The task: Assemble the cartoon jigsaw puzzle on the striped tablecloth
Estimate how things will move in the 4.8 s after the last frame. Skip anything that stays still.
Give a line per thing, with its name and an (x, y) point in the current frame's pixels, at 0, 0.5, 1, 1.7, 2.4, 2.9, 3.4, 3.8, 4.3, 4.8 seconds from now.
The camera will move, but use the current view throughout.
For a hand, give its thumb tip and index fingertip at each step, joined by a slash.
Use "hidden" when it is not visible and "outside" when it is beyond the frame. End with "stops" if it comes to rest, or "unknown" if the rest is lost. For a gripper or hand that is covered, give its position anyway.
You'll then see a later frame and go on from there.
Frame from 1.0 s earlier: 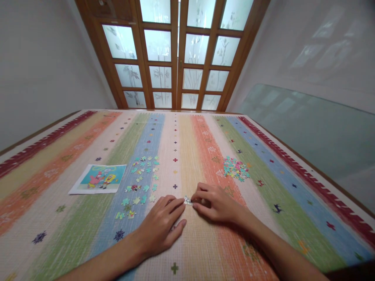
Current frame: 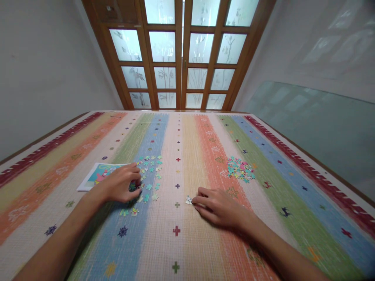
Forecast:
white and teal puzzle piece: (140, 187) (141, 188) (168, 199) (189, 205) (194, 198) stops
left hand: (139, 190)/(135, 191) (139, 191)/(137, 191) (164, 201)/(161, 203) (186, 207)/(188, 208) (187, 224)/(195, 209) (188, 227)/(195, 209) (186, 227)/(193, 210) (185, 226)/(195, 210) (185, 226)/(193, 211) (178, 214)/(186, 204)
right hand: (198, 206)/(195, 209) (198, 206)/(196, 210) (197, 205)/(194, 208) (191, 210)/(190, 209) (196, 198)/(193, 198) (196, 200)/(194, 199) (197, 202)/(195, 201) stops

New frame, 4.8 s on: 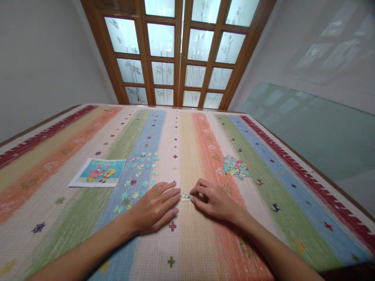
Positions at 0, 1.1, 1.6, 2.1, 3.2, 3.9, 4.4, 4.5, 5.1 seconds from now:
yellow and white puzzle piece: hidden hidden hidden hidden (144, 164) (167, 190) stops
left hand: (175, 210)/(183, 200) (136, 164)/(137, 165) (136, 164)/(137, 165) (137, 164)/(137, 164) (142, 165)/(143, 166) (166, 193)/(169, 187) (165, 197)/(174, 182) (165, 197)/(174, 182) (166, 196)/(176, 185)

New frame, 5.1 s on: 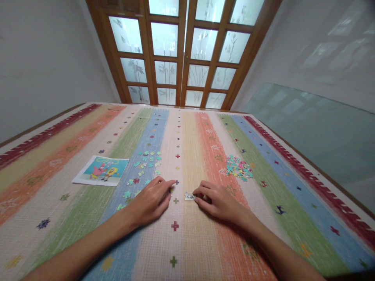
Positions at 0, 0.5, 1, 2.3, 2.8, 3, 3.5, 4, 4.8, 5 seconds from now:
yellow-green patterned puzzle piece: (132, 206) (132, 206) (132, 206) (135, 207) (177, 200) (182, 196) stops
left hand: (169, 196)/(178, 184) (169, 197)/(179, 186) (139, 161)/(141, 160) (128, 209)/(130, 211) (176, 202)/(175, 204) (180, 198)/(181, 199) (183, 196)/(183, 198) (185, 198)/(185, 200) (169, 193)/(174, 181) (168, 192)/(173, 182)

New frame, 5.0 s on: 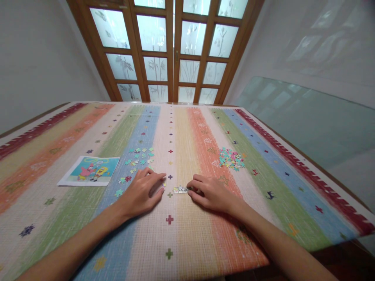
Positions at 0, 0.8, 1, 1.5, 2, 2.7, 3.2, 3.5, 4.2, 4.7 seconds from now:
left hand: (161, 187)/(167, 177) (169, 192)/(174, 180) (171, 191)/(175, 185) (171, 191)/(176, 189) (171, 192)/(176, 188) (169, 197)/(177, 193) (169, 199)/(177, 194) (170, 201)/(177, 195) (166, 197)/(173, 192) (126, 180)/(127, 182)

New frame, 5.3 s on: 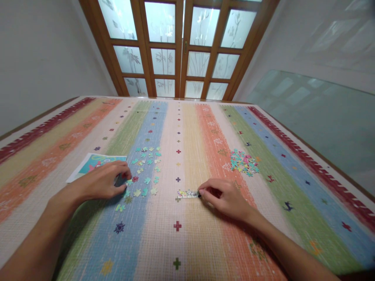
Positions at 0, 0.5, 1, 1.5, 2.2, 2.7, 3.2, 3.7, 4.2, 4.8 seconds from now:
pale green puzzle piece: (154, 191) (154, 191) (154, 191) (154, 191) (154, 191) (154, 191) (154, 191) (168, 195) (170, 194) (176, 195)
left hand: (125, 184)/(127, 183) (129, 182)/(129, 182) (133, 166)/(136, 166) (135, 167)/(138, 165) (137, 173)/(142, 172) (130, 170)/(136, 171) (149, 195)/(154, 195) (165, 199)/(162, 200) (167, 198)/(168, 194) (173, 199)/(174, 194)

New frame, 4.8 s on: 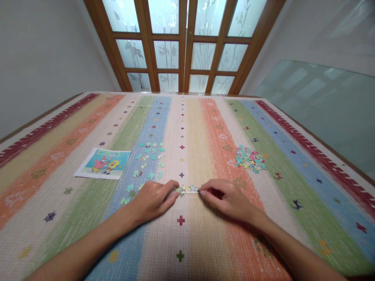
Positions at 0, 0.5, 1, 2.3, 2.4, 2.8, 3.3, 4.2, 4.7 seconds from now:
left hand: (176, 194)/(177, 190) (177, 194)/(178, 192) (176, 194)/(177, 197) (178, 194)/(179, 190) (178, 194)/(179, 190) (179, 194)/(180, 190) (178, 195)/(180, 190) (148, 152)/(150, 147) (147, 163)/(150, 159)

